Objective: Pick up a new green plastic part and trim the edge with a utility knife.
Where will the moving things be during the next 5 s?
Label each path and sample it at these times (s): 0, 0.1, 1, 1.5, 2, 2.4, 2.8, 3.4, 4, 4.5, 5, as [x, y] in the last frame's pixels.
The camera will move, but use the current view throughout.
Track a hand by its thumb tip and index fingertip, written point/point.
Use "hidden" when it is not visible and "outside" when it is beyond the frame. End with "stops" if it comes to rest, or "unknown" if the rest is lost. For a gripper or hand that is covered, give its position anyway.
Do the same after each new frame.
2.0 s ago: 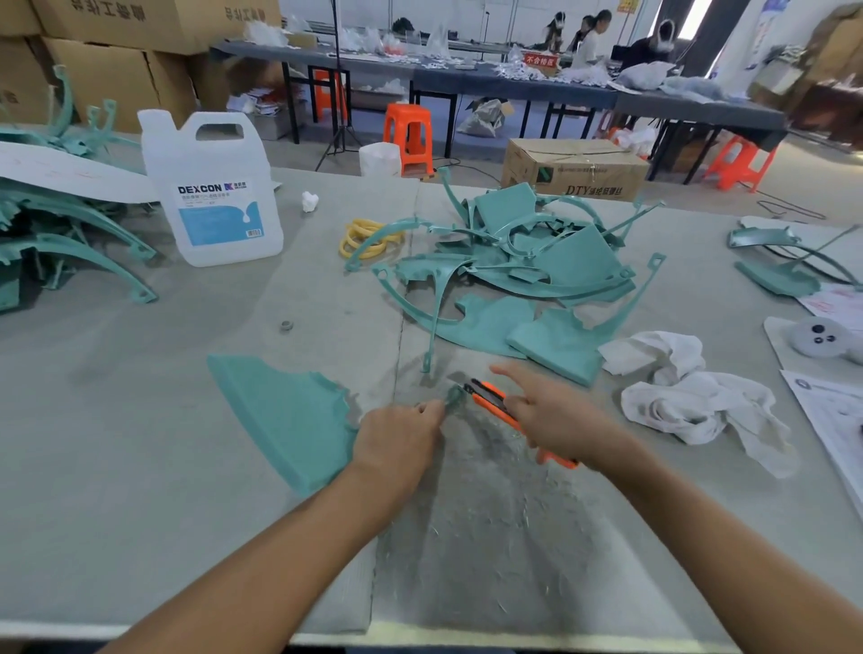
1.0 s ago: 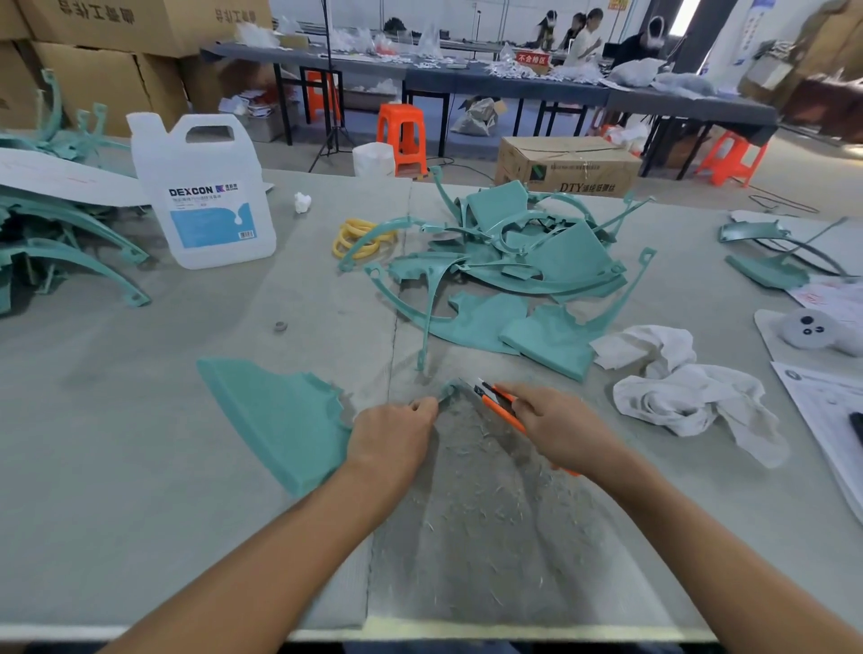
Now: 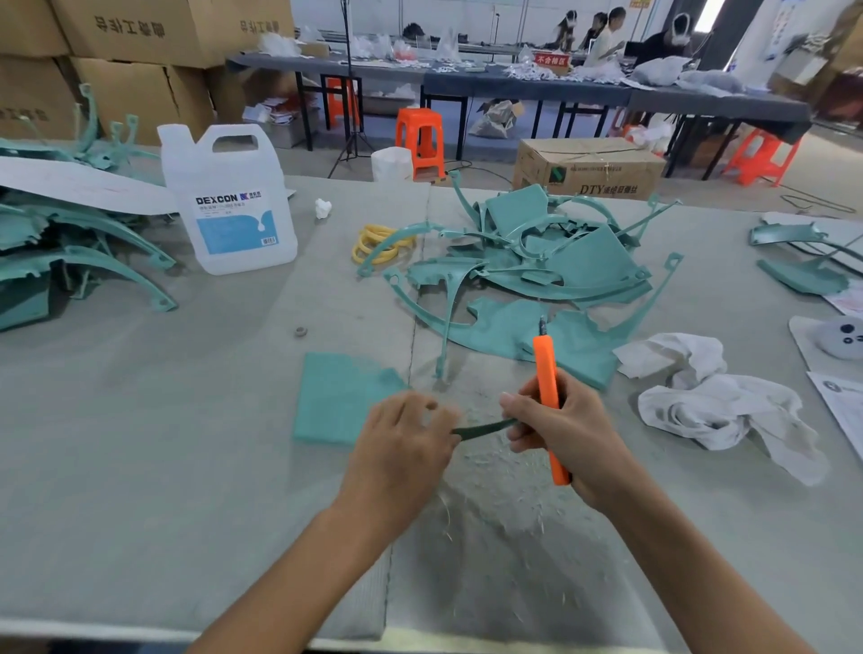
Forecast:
green plastic part: [353, 401] [369, 373] [412, 396] [411, 397] [412, 397] [413, 394] [405, 397] [385, 440] stops
orange utility knife: [550, 405] [564, 404] [465, 465] [463, 450] [467, 451] [471, 441] [476, 433] [474, 432] [464, 453] [470, 447] [476, 443]
left hand: [448, 443]/[446, 423] [426, 442]/[408, 402] [376, 411]/[373, 380] [380, 414]/[379, 384] [380, 414]/[378, 382] [381, 415]/[377, 384] [383, 421]/[374, 393] [392, 465]/[368, 430] [394, 464]/[372, 416] stops
right hand: [502, 399]/[517, 402] [513, 395]/[530, 402] [458, 464]/[472, 470] [455, 452]/[477, 463] [458, 450]/[480, 463] [461, 444]/[483, 446] [469, 437]/[487, 447] [469, 439]/[478, 443] [462, 458]/[471, 453] [466, 449]/[482, 452] [472, 445]/[488, 448]

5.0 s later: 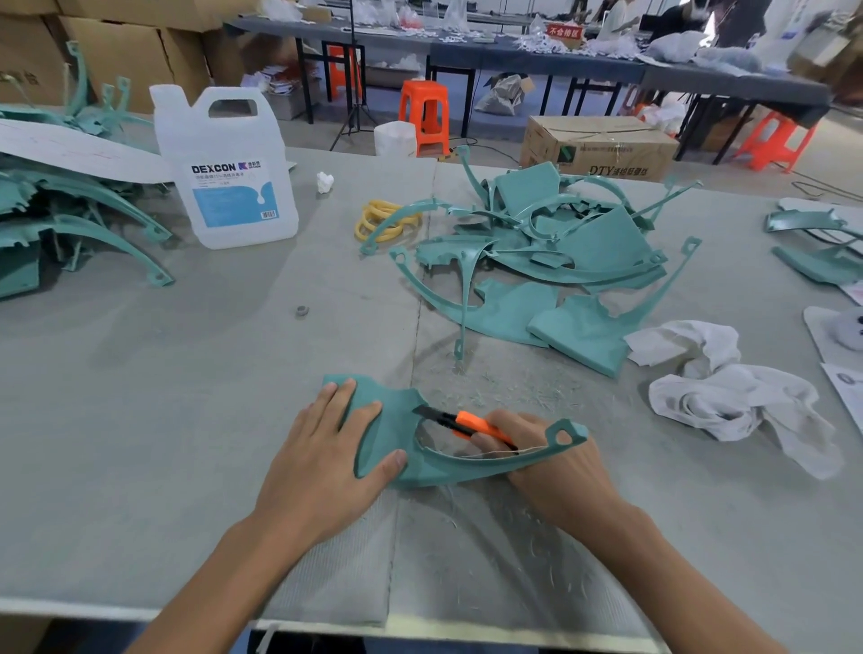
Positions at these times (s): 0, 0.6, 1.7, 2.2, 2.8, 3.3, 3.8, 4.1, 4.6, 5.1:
green plastic part: [388, 423] [398, 406] [401, 405] [404, 403] [407, 381] [405, 387] [393, 384] [386, 375] [377, 380] [371, 369]
orange utility knife: [483, 429] [492, 422] [487, 413] [492, 402] [504, 390] [507, 393] [492, 408] [479, 405] [461, 406] [458, 404]
left hand: [399, 448]/[375, 397] [409, 423]/[392, 397] [406, 432]/[394, 395] [405, 433]/[395, 397] [420, 422]/[416, 414] [395, 458]/[401, 408] [360, 457]/[378, 385] [357, 450]/[369, 375] [382, 434]/[350, 421] [374, 415]/[347, 420]
right hand: [479, 431]/[495, 434] [489, 430]/[498, 430] [482, 417]/[492, 417] [484, 402]/[498, 409] [496, 387]/[507, 406] [501, 392]/[511, 408] [484, 410]/[489, 416] [470, 409]/[474, 419] [457, 412]/[462, 419] [454, 412]/[456, 421]

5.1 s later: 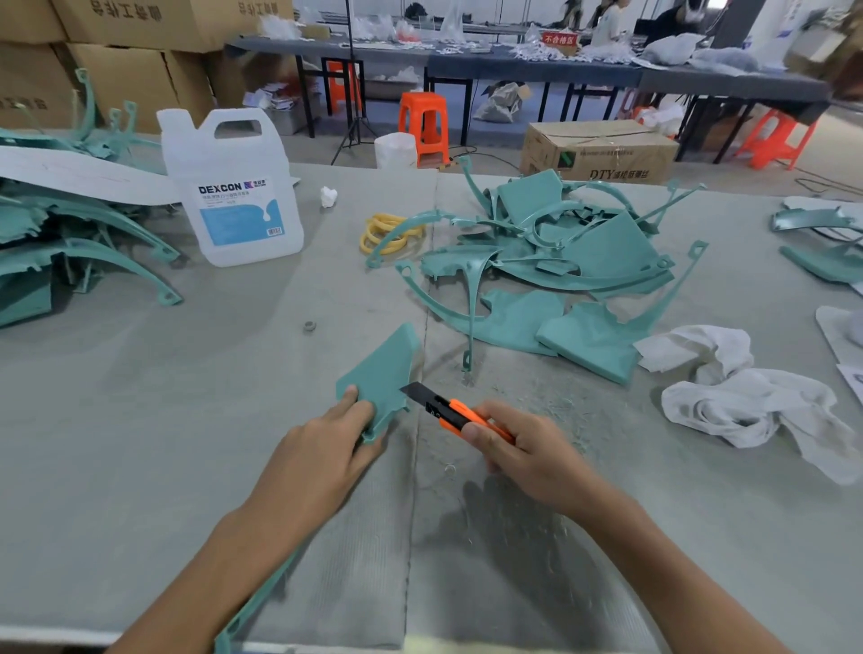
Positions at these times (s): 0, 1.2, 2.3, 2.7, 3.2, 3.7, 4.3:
green plastic part: [380, 384] [375, 382] [400, 404] [422, 372] [410, 364] [405, 357] [404, 357]
orange utility knife: [469, 418] [442, 406] [456, 345] [508, 331] [481, 378] [472, 392] [478, 381]
left hand: [385, 430]/[358, 436] [382, 430]/[366, 426] [390, 473]/[367, 456] [407, 469]/[385, 376] [404, 393]/[401, 346] [397, 373]/[396, 332] [398, 375]/[395, 339]
right hand: [466, 426]/[468, 435] [438, 416]/[438, 419] [418, 341]/[433, 346] [473, 334]/[485, 341] [463, 383]/[468, 390] [466, 401]/[470, 410] [470, 392]/[475, 396]

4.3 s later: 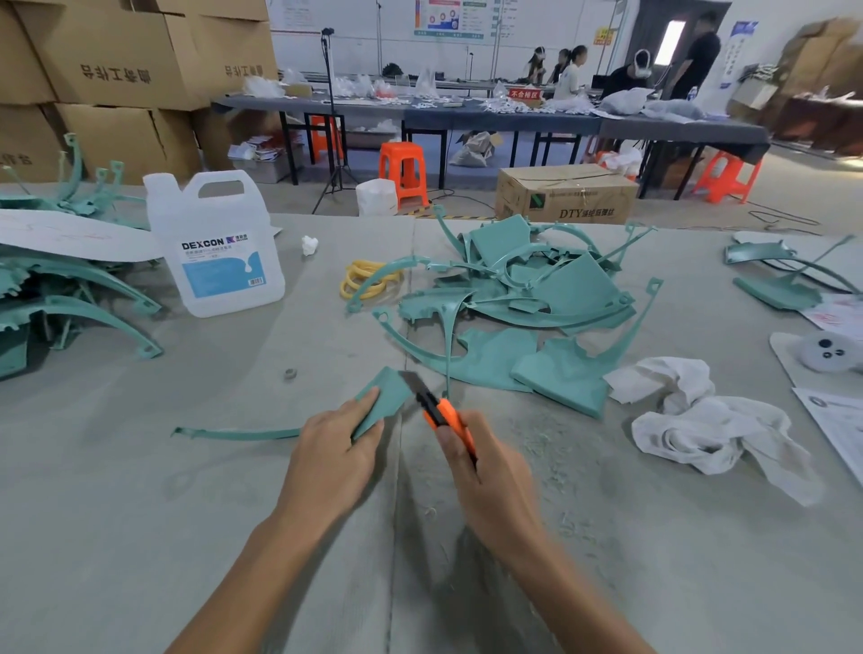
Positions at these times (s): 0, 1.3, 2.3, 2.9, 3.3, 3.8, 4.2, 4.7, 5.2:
green plastic part: [382, 401] [397, 450] [386, 383] [415, 426] [420, 405] [415, 410] [405, 398] [422, 409] [427, 403]
orange utility knife: [452, 422] [446, 443] [521, 380] [446, 430] [413, 460] [501, 322] [407, 446] [493, 318] [515, 286]
left hand: [376, 419]/[373, 383] [391, 489]/[388, 421] [365, 425]/[420, 394] [432, 460]/[454, 449] [427, 464]/[455, 446] [423, 452]/[443, 435] [414, 455]/[442, 426] [421, 467]/[457, 439] [422, 486]/[436, 485]
right hand: [444, 433]/[450, 437] [418, 426]/[418, 437] [476, 390]/[513, 377] [451, 438]/[448, 405] [417, 467]/[409, 412] [494, 323]/[497, 315] [407, 450]/[399, 413] [489, 319]/[484, 300] [512, 283]/[501, 268]

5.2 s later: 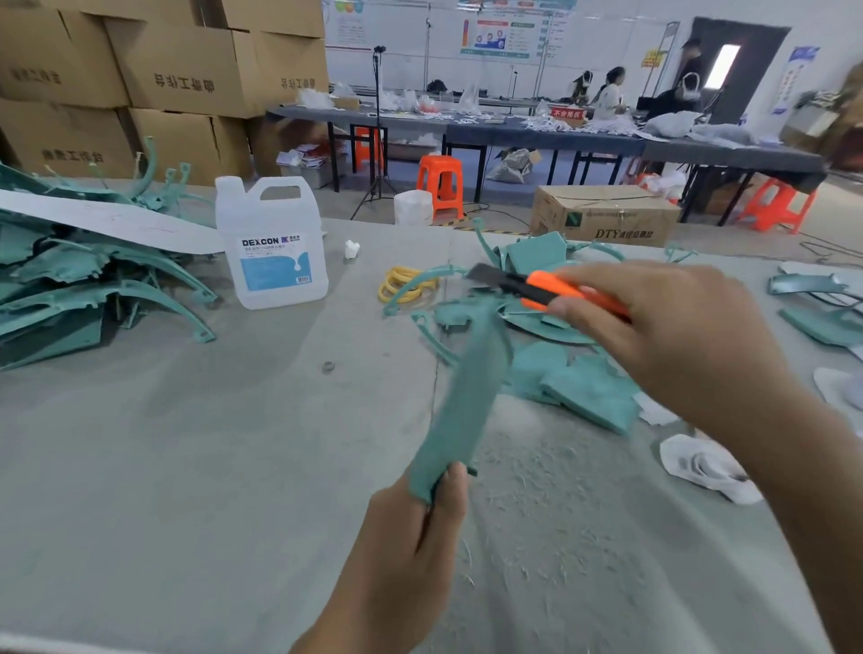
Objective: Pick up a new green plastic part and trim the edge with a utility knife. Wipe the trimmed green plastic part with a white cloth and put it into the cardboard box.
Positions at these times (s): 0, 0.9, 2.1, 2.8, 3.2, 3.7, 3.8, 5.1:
green plastic part: [465, 398] [460, 414] [434, 415] [393, 468] [360, 484] [365, 484] [366, 482] [387, 471]
orange utility knife: [560, 294] [508, 405] [509, 424] [492, 391] [530, 443] [581, 497] stops
white cloth: [712, 465] [712, 465] [712, 465] [712, 465] [712, 465] [712, 465] [738, 446] [382, 409]
left hand: [459, 470]/[467, 477] [455, 442]/[473, 425] [429, 430]/[452, 432] [389, 462]/[395, 444] [349, 489]/[354, 451] [342, 475]/[368, 456] [346, 471]/[369, 448] [370, 416]/[429, 404]
right hand: [554, 292]/[543, 279] [490, 415]/[484, 412] [490, 437]/[498, 453] [477, 406]/[476, 421] [524, 436]/[534, 448] [670, 417]/[682, 394] [688, 423]/[718, 398] [395, 418]/[392, 391]

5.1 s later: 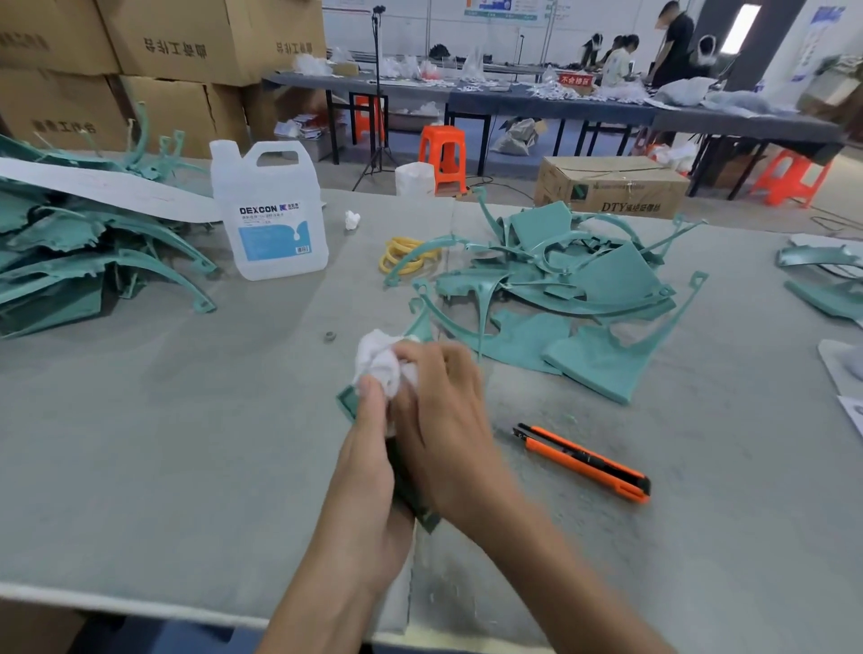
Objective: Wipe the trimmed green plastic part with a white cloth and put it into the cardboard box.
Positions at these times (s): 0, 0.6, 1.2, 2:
green plastic part: [388, 432] [388, 375] [439, 427] [418, 443]
white cloth: [383, 364] [432, 409] [523, 494] [411, 375]
left hand: [371, 376]/[430, 367] [416, 402]/[414, 356] [422, 430]/[416, 406] [444, 448]/[431, 392]
right hand: [396, 380]/[394, 355] [449, 360]/[391, 390] [493, 388]/[460, 419] [446, 362]/[440, 386]

